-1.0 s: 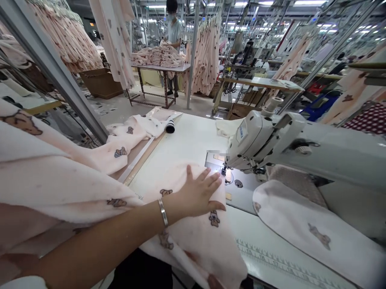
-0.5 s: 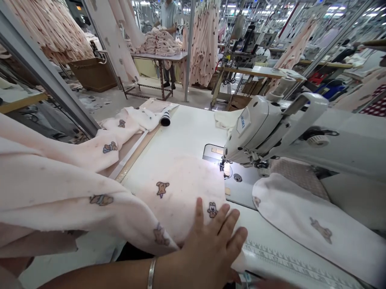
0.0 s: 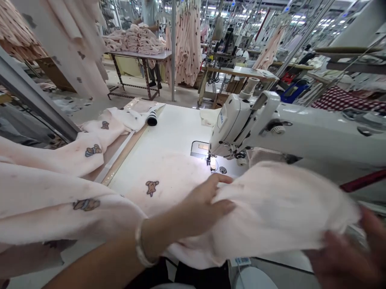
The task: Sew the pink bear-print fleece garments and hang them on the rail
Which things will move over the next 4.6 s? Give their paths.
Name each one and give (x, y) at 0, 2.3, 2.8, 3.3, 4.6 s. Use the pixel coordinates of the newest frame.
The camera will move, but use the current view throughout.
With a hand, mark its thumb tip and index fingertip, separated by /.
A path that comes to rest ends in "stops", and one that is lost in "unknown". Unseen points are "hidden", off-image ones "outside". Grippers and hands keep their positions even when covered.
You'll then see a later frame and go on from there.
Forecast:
pink bear-print fleece garment: (115, 210) (119, 202) (119, 193) (128, 186) (134, 143)
pink fleece pocket piece: (280, 209) (196, 224) (195, 223) (198, 222) (195, 153)
left hand: (229, 202)/(227, 179) (205, 166)/(206, 170) (212, 186)/(211, 172) (211, 187)/(210, 178) (201, 153)/(208, 143)

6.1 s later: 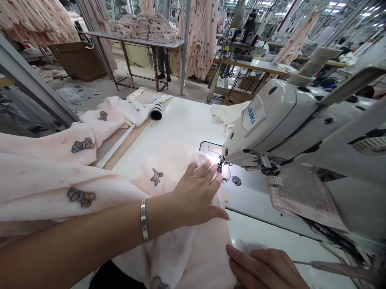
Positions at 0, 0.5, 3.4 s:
pink bear-print fleece garment: (121, 189) (127, 193) (145, 254)
pink fleece pocket piece: (202, 245) (204, 220) hidden
left hand: (233, 214)/(222, 175) (223, 238)/(224, 203) (145, 175)/(141, 140)

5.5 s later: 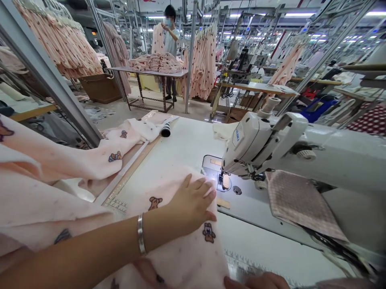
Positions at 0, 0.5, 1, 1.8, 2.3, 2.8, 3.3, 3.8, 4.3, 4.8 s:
pink bear-print fleece garment: (130, 215) (148, 199) (148, 194) (151, 212) (155, 172) (146, 170) (133, 209) (126, 269) (134, 219) (137, 231)
left hand: (218, 211)/(215, 194) (228, 215)/(225, 187) (233, 219)/(219, 206) (231, 273)/(226, 243) (219, 198)/(215, 197) (218, 185)/(212, 188) (221, 198)/(217, 194) (199, 199)/(208, 204) unknown

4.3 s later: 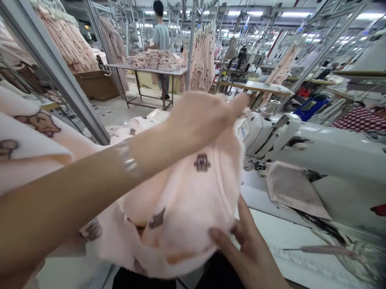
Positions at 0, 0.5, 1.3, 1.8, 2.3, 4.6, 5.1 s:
pink bear-print fleece garment: (157, 205) (157, 217) (160, 213) (154, 186) (157, 175) hidden (155, 161)
right hand: (219, 226)/(232, 191) (221, 220)/(214, 211) (223, 226)/(215, 223) (225, 222)/(215, 219) (231, 204)/(223, 202) unknown

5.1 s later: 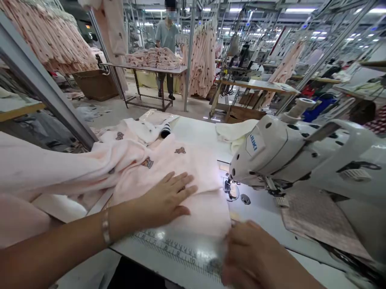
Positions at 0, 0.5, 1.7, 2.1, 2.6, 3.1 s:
pink bear-print fleece garment: (139, 173) (147, 177) (150, 169) (152, 169) (145, 228) (152, 248)
left hand: (192, 206)/(198, 186) (219, 202)/(215, 206) (226, 204)/(227, 199) (228, 195)/(224, 195) outside/(224, 284) (225, 211)/(226, 202)
right hand: (221, 249)/(223, 252) (238, 204)/(234, 205) (246, 187)/(249, 188) (252, 191)/(253, 196) (232, 203)/(240, 208) (249, 203)/(246, 208)

